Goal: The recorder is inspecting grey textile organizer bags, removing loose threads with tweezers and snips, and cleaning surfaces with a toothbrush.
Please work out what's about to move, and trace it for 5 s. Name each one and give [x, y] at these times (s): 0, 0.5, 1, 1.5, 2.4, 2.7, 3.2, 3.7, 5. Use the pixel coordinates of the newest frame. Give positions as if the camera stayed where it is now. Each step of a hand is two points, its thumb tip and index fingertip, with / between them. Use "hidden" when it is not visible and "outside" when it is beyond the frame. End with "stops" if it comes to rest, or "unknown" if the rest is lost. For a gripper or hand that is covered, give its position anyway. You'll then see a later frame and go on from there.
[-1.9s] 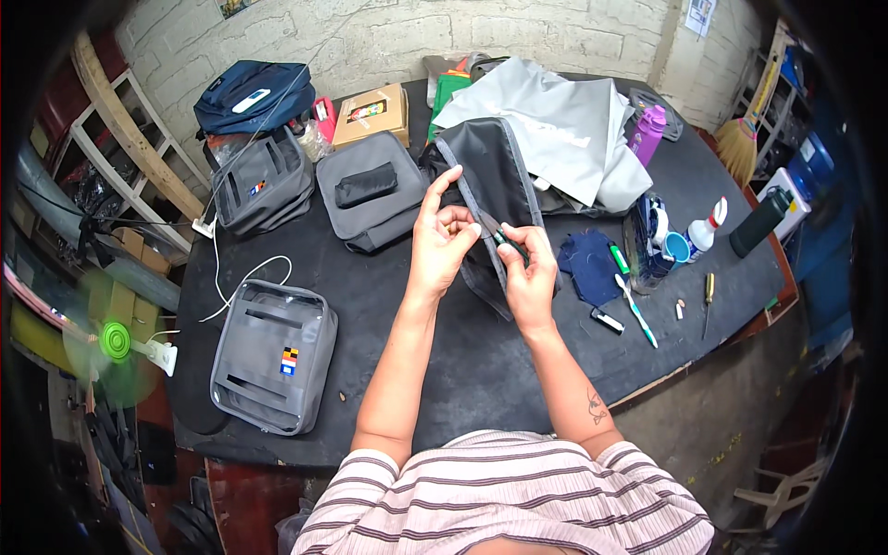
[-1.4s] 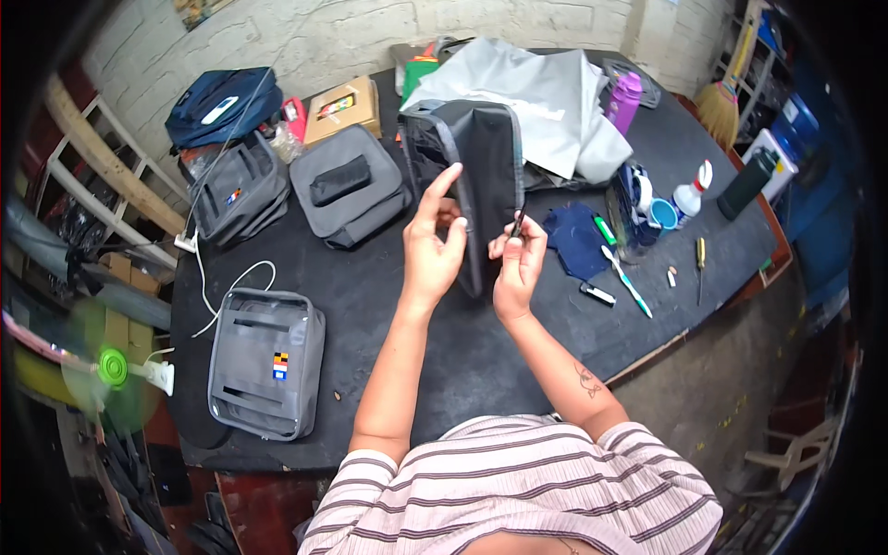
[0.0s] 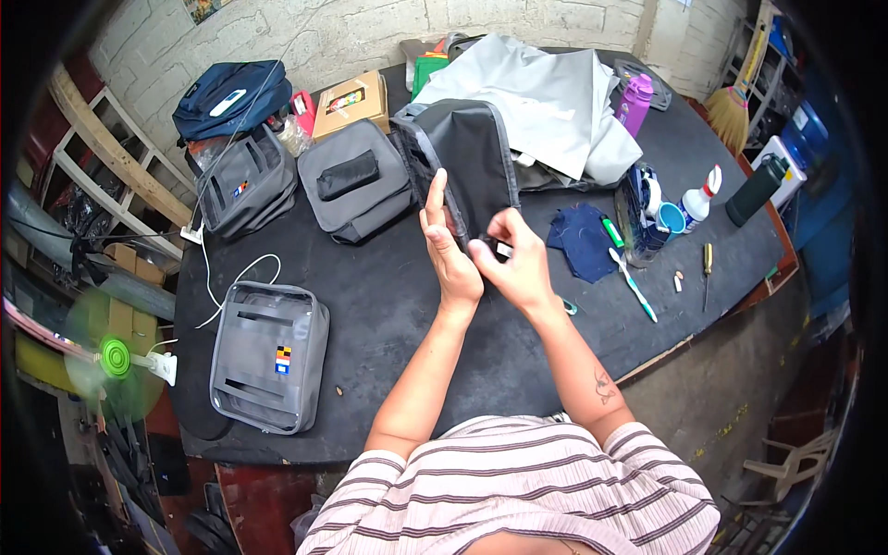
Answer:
black and white lighter: [499, 248] [493, 244] [491, 238] [485, 236] [487, 238] [486, 235] [486, 240] [479, 260] [483, 255]
left hand: [424, 228]/[441, 178] [429, 231]/[437, 176] [431, 228]/[440, 173] [427, 230]/[436, 177] [415, 226]/[434, 182] [424, 232]/[435, 181] [430, 235]/[437, 185] [413, 246]/[429, 212] [417, 241]/[444, 220]
right hand: [480, 243]/[499, 235] [473, 242]/[492, 231] [472, 239]/[491, 228] [465, 235]/[485, 223] [462, 238]/[484, 227] [465, 234]/[484, 222] [463, 236]/[485, 227] [452, 255]/[470, 246] [458, 255]/[477, 240]

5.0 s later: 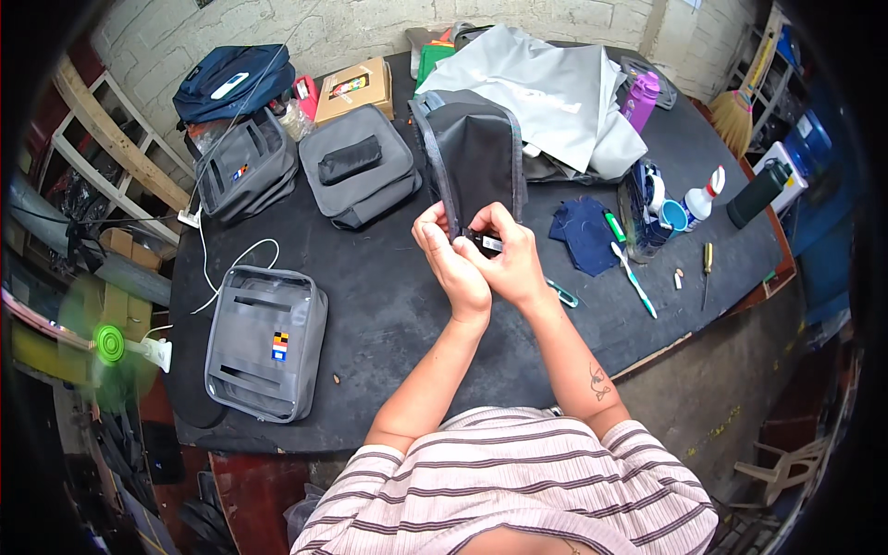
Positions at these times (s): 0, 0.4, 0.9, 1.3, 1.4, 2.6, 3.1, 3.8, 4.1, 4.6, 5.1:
dark grey organizer bag with grey trim: [476, 169] [481, 169] [491, 179] [483, 170] [485, 169] [474, 179] [475, 243] [474, 244] [475, 246] [469, 245] [489, 185]
green-handled thread snips: [562, 293] [562, 293] [562, 293] [562, 293] [562, 293] [551, 287] [563, 189] [497, 166] [497, 168] [544, 198] [561, 212]
black and white lighter: [488, 243] [489, 244] [508, 233] [490, 226] [491, 223] [594, 281] stops
left hand: [421, 227]/[449, 206] [415, 224]/[448, 202] [458, 203]/[449, 168] [418, 201]/[447, 172] [414, 201]/[445, 171] [457, 177]/[443, 130] [474, 167]/[486, 152] [478, 165]/[475, 166] [479, 164]/[477, 163] [473, 196]/[509, 173] [471, 163]/[445, 174]
right hand: [462, 242]/[482, 228] [463, 245]/[481, 230] [474, 224]/[492, 220] [464, 223]/[481, 213] [463, 218]/[481, 210] [550, 298]/[560, 285] [552, 198]/[565, 178] [507, 169]/[514, 164] [510, 170]/[513, 162] [507, 220]/[530, 199] [528, 209]/[561, 194]

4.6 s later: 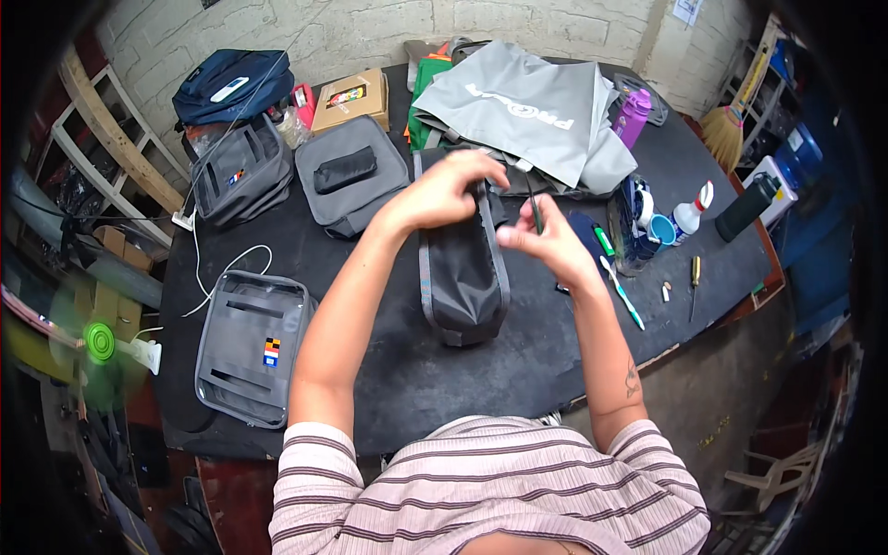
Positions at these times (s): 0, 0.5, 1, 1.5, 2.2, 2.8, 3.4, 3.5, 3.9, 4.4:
dark grey organizer bag with grey trim: [461, 257] [481, 198] [502, 190] [523, 193] [519, 182] [485, 177] [487, 176] [487, 177] [490, 181] [493, 184]
green-handled thread snips: [536, 211] [550, 225] [557, 209] [575, 217] [534, 221] [497, 209] [502, 215] [502, 216] [505, 216] [509, 240]
left hand: [466, 209]/[501, 186] [464, 176]/[439, 186] [487, 209]/[466, 176] [492, 195]/[495, 157] [503, 201]/[495, 158] [478, 201]/[474, 158] [480, 202]/[470, 159] [482, 203]/[472, 160] [483, 205]/[478, 161] [483, 212]/[465, 159]
right hand: [498, 232]/[521, 212] [518, 222]/[551, 208] [526, 210]/[537, 202] [546, 209]/[565, 198] [528, 228]/[537, 206] [497, 221]/[500, 200] [499, 226]/[504, 207] [499, 228]/[503, 209] [506, 224]/[508, 207] [504, 250]/[508, 234]

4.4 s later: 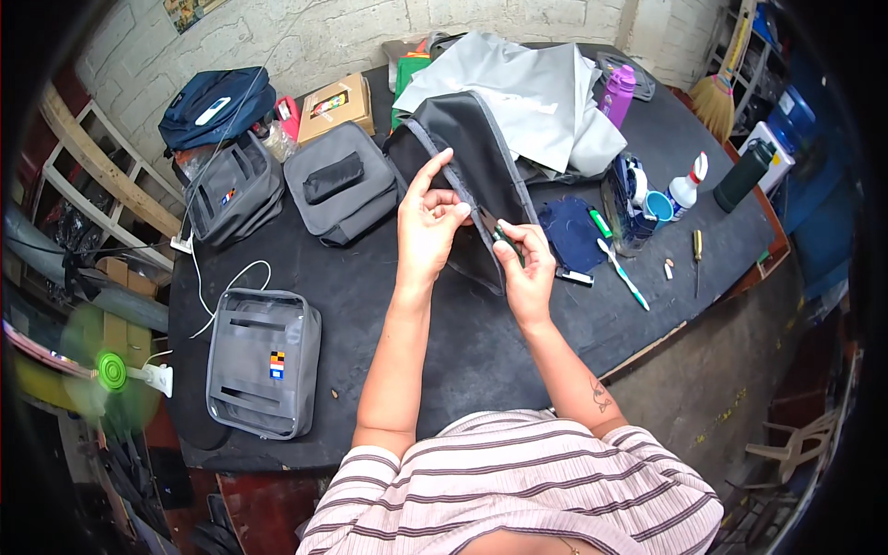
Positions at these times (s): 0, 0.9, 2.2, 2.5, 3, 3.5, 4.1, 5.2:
dark grey organizer bag with grey trim: [479, 178] [475, 171] [466, 203] [472, 202] [473, 201] [470, 199] [471, 201] [452, 243]
green-handled thread snips: [499, 233] [495, 219] [481, 169] [485, 169] [481, 166] [474, 167] [481, 165] [491, 177]
left hand: [470, 207]/[447, 156] [468, 192]/[451, 168] [434, 163]/[430, 166] [438, 167]/[422, 151] [435, 160]/[433, 158] [422, 167]/[426, 168] [439, 169]/[434, 153] [435, 171]/[437, 159]
right hand: [496, 243]/[499, 227] [497, 229]/[488, 217] [473, 180]/[487, 156] [478, 179]/[492, 157] [486, 175]/[494, 155] [478, 174]/[484, 157] [480, 178]/[490, 154] [484, 182]/[494, 170]

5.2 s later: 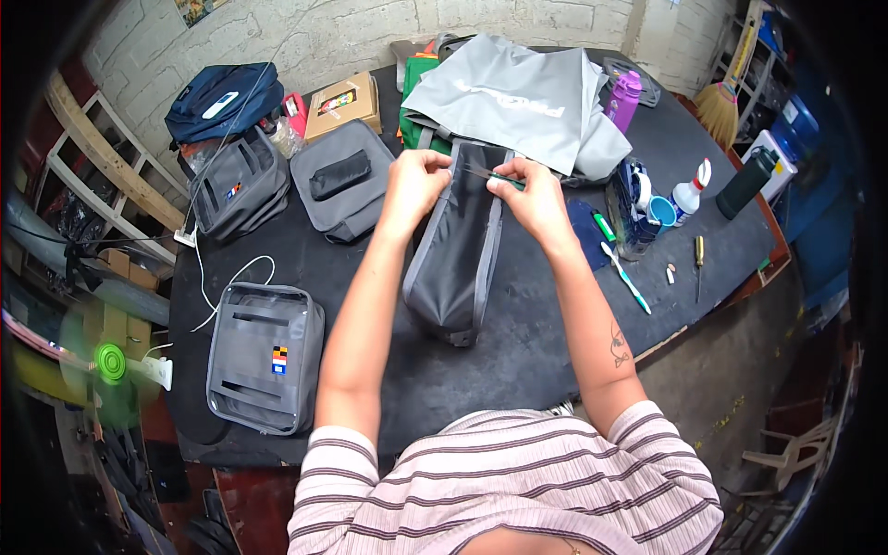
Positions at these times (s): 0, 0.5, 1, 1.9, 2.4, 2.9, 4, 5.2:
green-handled thread snips: [498, 178] [497, 171] [492, 177] [476, 175] [488, 183] [484, 181] [494, 181] [482, 183]
left hand: [443, 170]/[445, 159] [441, 162]/[449, 156] [448, 171]/[449, 169] [451, 171]/[446, 167] [452, 178]/[456, 165] [448, 178]/[452, 165] [455, 183]/[448, 182] [439, 199]/[443, 188]
right hand: [492, 182]/[502, 171] [492, 179]/[505, 166] [488, 184]/[498, 170] [482, 181]/[489, 174] [490, 189]/[495, 178] [485, 189]/[490, 177] [492, 201]/[506, 173] [494, 188]/[496, 174]

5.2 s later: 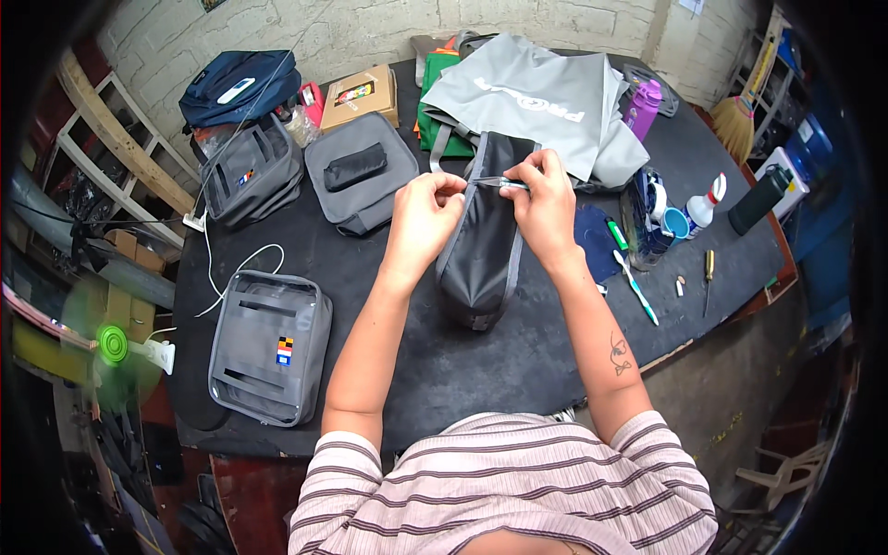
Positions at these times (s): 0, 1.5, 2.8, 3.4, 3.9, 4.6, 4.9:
dark grey organizer bag with grey trim: [487, 233] [484, 233] [486, 240] [481, 223] [474, 190] [490, 172] [490, 173]
green-handled thread snips: [501, 183] [496, 188] [489, 222] [539, 296] [542, 301] hidden hidden
black and white lighter: [601, 289] [601, 289] [601, 289] [601, 289] [593, 248] [511, 221] [509, 224]
left hand: [455, 197]/[460, 185] [455, 180]/[455, 183] [463, 229]/[458, 206] [460, 158]/[471, 134] [454, 173]/[454, 147] [472, 190]/[478, 164] [472, 193]/[480, 166]
right hand: [511, 189]/[514, 174] [504, 194]/[508, 180] [494, 230]/[499, 210] [544, 293]/[556, 278] [587, 249]/[589, 240] [492, 220]/[508, 212] [492, 223]/[507, 215]

